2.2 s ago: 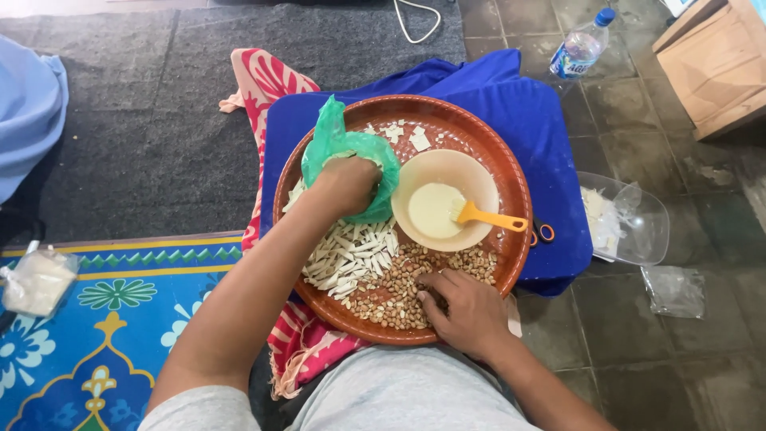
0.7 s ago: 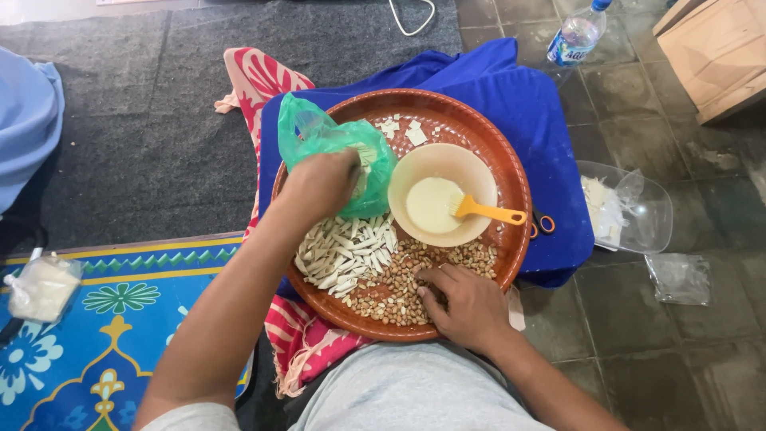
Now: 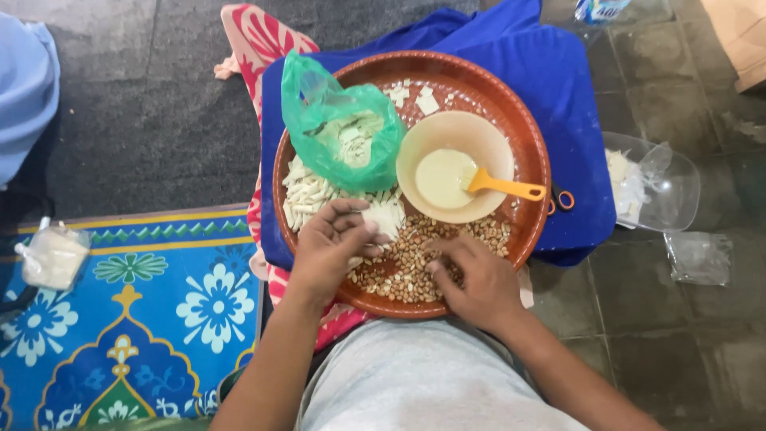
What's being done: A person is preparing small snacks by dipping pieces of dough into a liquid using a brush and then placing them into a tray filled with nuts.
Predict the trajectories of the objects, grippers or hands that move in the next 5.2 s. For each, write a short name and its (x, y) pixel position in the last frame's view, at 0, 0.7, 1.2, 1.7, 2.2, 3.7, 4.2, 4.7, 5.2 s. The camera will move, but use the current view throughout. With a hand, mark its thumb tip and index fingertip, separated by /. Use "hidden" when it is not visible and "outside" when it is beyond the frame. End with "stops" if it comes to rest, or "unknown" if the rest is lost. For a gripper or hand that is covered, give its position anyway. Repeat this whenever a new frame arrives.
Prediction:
small square dough piece: (373, 220) (427, 252) (420, 251) (394, 243) (390, 237) (411, 245) (411, 240) (426, 166) (436, 159)
orange pastry brush: (499, 186) (499, 186) (499, 186) (499, 186) (499, 186) (499, 186) (499, 186) (491, 187) (493, 202)
left hand: (372, 226)/(365, 207) (404, 254)/(404, 238) (419, 268)/(413, 239) (386, 249)/(380, 234) (382, 246)/(378, 232) (408, 254)/(406, 238) (409, 246)/(402, 229) (419, 172)/(416, 143) (428, 164)/(420, 119)
right hand: (432, 268)/(431, 249) (436, 259)/(435, 249) (430, 261)/(422, 248) (445, 269)/(442, 247) (451, 275)/(450, 261) (422, 252)/(416, 246) (476, 244)/(473, 236) (497, 193)/(503, 177) (502, 214)/(494, 198)

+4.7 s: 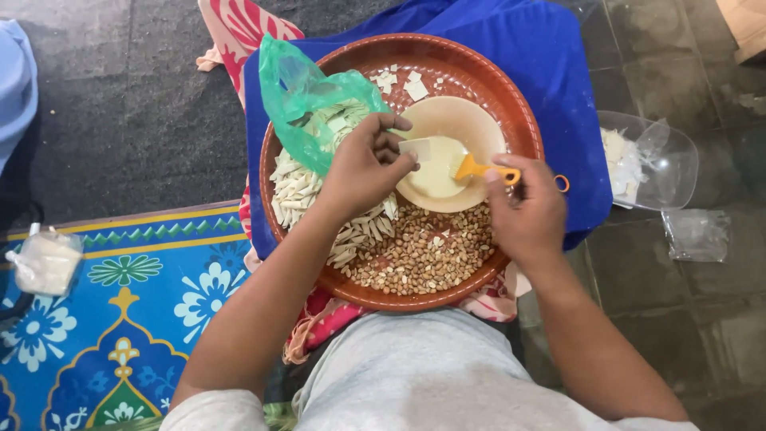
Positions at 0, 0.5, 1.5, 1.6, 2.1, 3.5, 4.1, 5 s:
small square dough piece: (415, 151) (426, 143) (436, 153) (436, 155) (447, 162) (443, 161) (445, 174) (447, 148)
orange pastry brush: (482, 171) (483, 186) (489, 186) (492, 188) (501, 177) (503, 175) (501, 159) (500, 164)
left hand: (407, 158)/(404, 128) (417, 149)/(408, 102) (433, 165)/(427, 113) (431, 164)/(425, 112) (438, 163)/(429, 118) (435, 161)/(423, 115) (439, 183)/(427, 138) (441, 158)/(421, 126)
right hand: (488, 176)/(495, 160) (493, 199)/(485, 182) (504, 202)/(496, 191) (508, 202)/(499, 191) (514, 203)/(510, 184) (514, 200)/(513, 180) (511, 166)/(513, 152) (487, 183)/(483, 171)

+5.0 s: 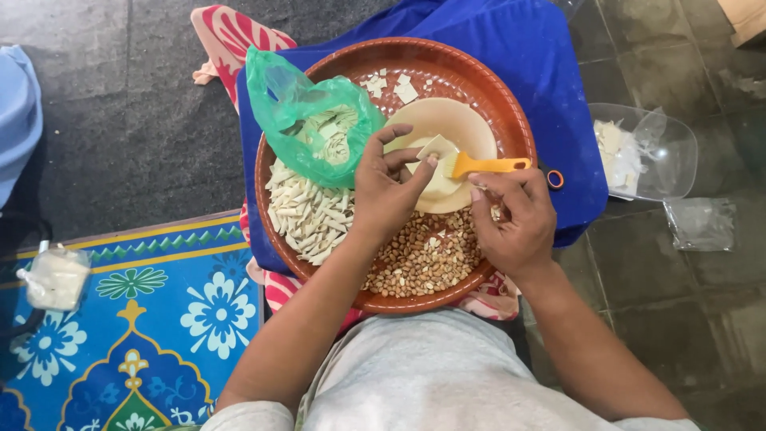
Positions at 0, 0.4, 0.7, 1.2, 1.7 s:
small square dough piece: (436, 152) (437, 153) (437, 153) (438, 169) (444, 178)
left hand: (430, 162)/(408, 131) (429, 164)/(407, 134) (431, 165)/(406, 134) (431, 181)/(414, 161) (433, 192)/(416, 169)
right hand: (475, 185)/(470, 174) (474, 189)/(466, 181) (474, 189)/(466, 181) (456, 196)/(458, 180) (447, 206)/(451, 185)

